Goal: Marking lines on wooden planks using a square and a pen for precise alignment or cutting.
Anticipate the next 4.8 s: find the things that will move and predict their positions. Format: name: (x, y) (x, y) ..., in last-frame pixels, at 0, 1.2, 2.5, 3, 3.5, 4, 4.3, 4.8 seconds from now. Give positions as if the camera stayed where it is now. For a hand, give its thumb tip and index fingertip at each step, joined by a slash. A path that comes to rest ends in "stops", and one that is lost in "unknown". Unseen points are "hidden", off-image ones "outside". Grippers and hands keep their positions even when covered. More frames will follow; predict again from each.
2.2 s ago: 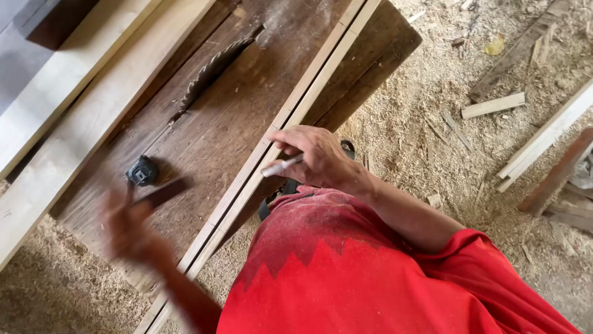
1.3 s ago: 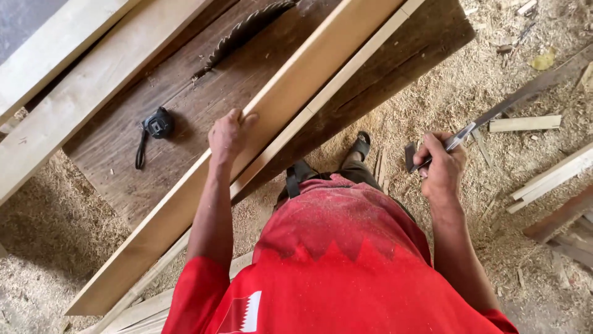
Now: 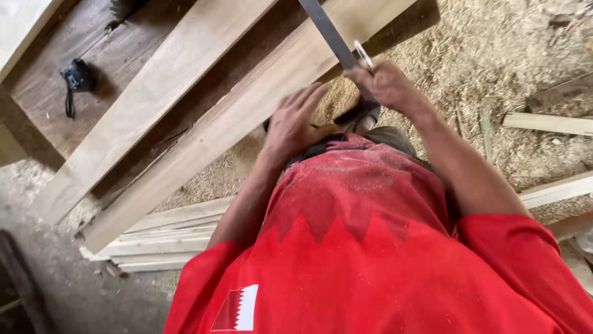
metal try square with dark handle: (340, 51) (358, 23) (349, 14) outside outside outside outside outside
clear ballpoint pen: (365, 58) (397, 33) (409, 17) (390, 30) (451, 22) outside outside outside
long pale wooden plank: (283, 74) (332, 34) stops
left hand: (335, 129)/(318, 82) (360, 70)/(363, 37) (348, 70)/(359, 36) (348, 72)/(359, 35) (368, 63)/(378, 26) outside outside outside
right hand: (354, 72)/(350, 81) (365, 48)/(363, 50) (386, 1)/(375, 12) (374, 25)/(374, 37) (437, 31)/(420, 56) outside outside outside

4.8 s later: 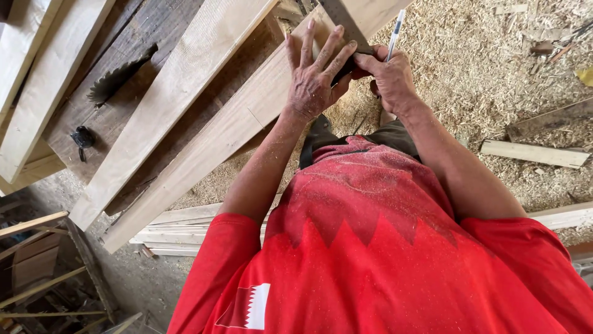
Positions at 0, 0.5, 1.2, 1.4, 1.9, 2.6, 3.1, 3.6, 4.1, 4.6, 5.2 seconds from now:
metal try square with dark handle: (347, 24) (343, 20) (339, 20) (335, 17) outside outside outside outside outside outside outside
clear ballpoint pen: (394, 38) (379, 43) (387, 36) (386, 46) outside outside outside outside outside outside outside
left hand: (352, 75)/(353, 43) (350, 72)/(353, 43) (351, 78)/(354, 45) (349, 83)/(354, 45) outside outside outside outside outside outside (464, 14)/outside
right hand: (359, 57)/(356, 56) (366, 58)/(365, 68) (365, 23)/(358, 26) (385, 50)/(392, 64) outside outside outside outside outside outside outside

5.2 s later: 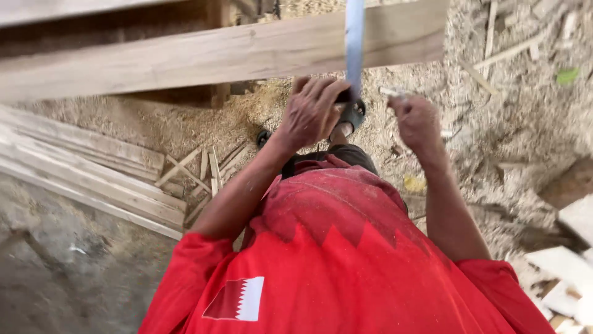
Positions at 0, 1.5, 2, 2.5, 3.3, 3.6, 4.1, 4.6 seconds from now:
metal try square with dark handle: (354, 46) (100, 60) (85, 50) (99, 67) (92, 58) (84, 57) (10, 66) outside
clear ballpoint pen: (393, 94) outside (49, 32) (50, 47) (39, 30) (14, 30) outside outside
left hand: (334, 108)/(341, 88) (123, 87)/(131, 88) (109, 83)/(119, 85) (112, 82)/(120, 86) (112, 82)/(120, 86) (103, 85)/(117, 87) (34, 94)/(51, 93) (22, 90)/(39, 89)
right hand: (398, 95)/(390, 106) outside/(142, 12) (62, 55)/(63, 55) (65, 69)/(67, 67) (51, 46)/(54, 47) (20, 40)/(22, 40) outside outside

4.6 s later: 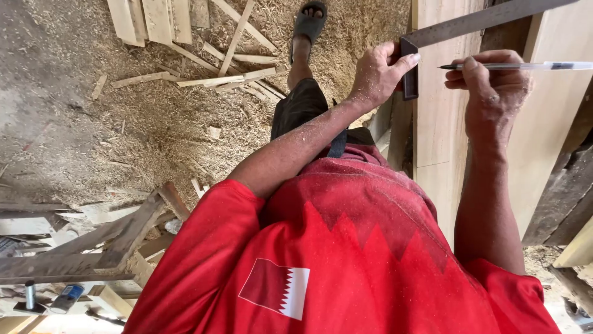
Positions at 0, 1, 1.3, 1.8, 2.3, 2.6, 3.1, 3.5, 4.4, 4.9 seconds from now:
metal try square with dark handle: (463, 25) (442, 37) (443, 38) (443, 36) (441, 35) (457, 32) (457, 86) outside outside outside
clear ballpoint pen: (517, 66) (503, 20) (505, 17) (507, 10) (503, 9) outside outside outside outside outside
left hand: (417, 57)/(412, 58) (421, 60)/(413, 53) (424, 60)/(416, 53) (424, 59)/(416, 51) (424, 59)/(414, 54) (424, 58)/(411, 56) (402, 86)/(395, 74) outside outside outside
right hand: (472, 63)/(474, 59) (457, 24)/(457, 18) (458, 23)/(458, 20) (458, 19)/(457, 15) (455, 17)/(454, 18) (475, 17)/(470, 14) outside (504, 2)/outside outside outside

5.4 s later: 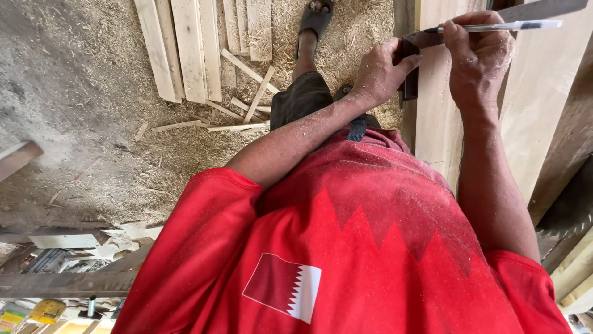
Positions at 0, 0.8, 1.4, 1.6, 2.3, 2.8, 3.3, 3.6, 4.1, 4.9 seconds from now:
metal try square with dark handle: (435, 35) (450, 35) outside outside outside outside outside outside outside (421, 278)
clear ballpoint pen: (496, 28) outside outside outside outside outside outside outside outside (419, 288)
long pale wooden plank: (537, 125) (537, 125) (537, 125) (537, 125) (537, 125) (537, 125) (537, 125) (537, 125) (537, 125) (468, 136)
left hand: (420, 57)/(411, 53) (420, 59)/(408, 54) outside outside outside outside outside outside outside (477, 5)/outside
right hand: (451, 27)/(453, 28) outside outside outside outside outside outside outside (558, 20)/(529, 28) (422, 282)/(412, 258)

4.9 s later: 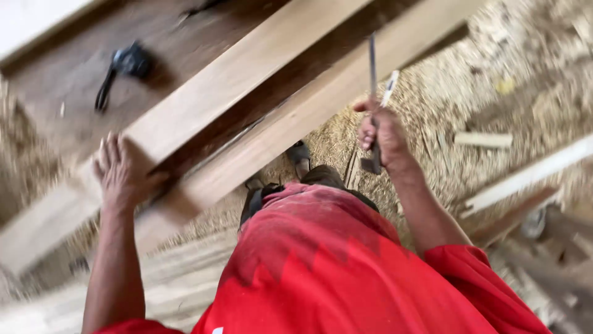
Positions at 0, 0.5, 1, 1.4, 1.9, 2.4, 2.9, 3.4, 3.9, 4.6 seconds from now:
metal try square with dark handle: (373, 97) (292, 133) (286, 131) (339, 117) (341, 117) (399, 113) (473, 75) (532, 17) outside outside
clear ballpoint pen: (387, 93) (296, 118) (292, 116) (347, 108) (354, 109) (410, 107) (565, 127) outside outside outside
long pale wooden plank: (269, 51) (282, 45) (309, 64) (333, 82) (333, 92) (363, 67) stops
left hand: (169, 178)/(118, 137) (152, 196)/(108, 146) (170, 222)/(142, 190) (212, 196)/(190, 159) (240, 193)/(209, 146) (341, 180)/(353, 151) (434, 73)/(436, 77) outside outside outside
right hand: (372, 100)/(356, 113) (284, 124)/(276, 126) (273, 129)/(267, 137) (328, 110)/(318, 121) (355, 117)/(327, 117) (401, 117)/(379, 107) (549, 129)/(531, 129) (577, 57)/(569, 61) outside outside

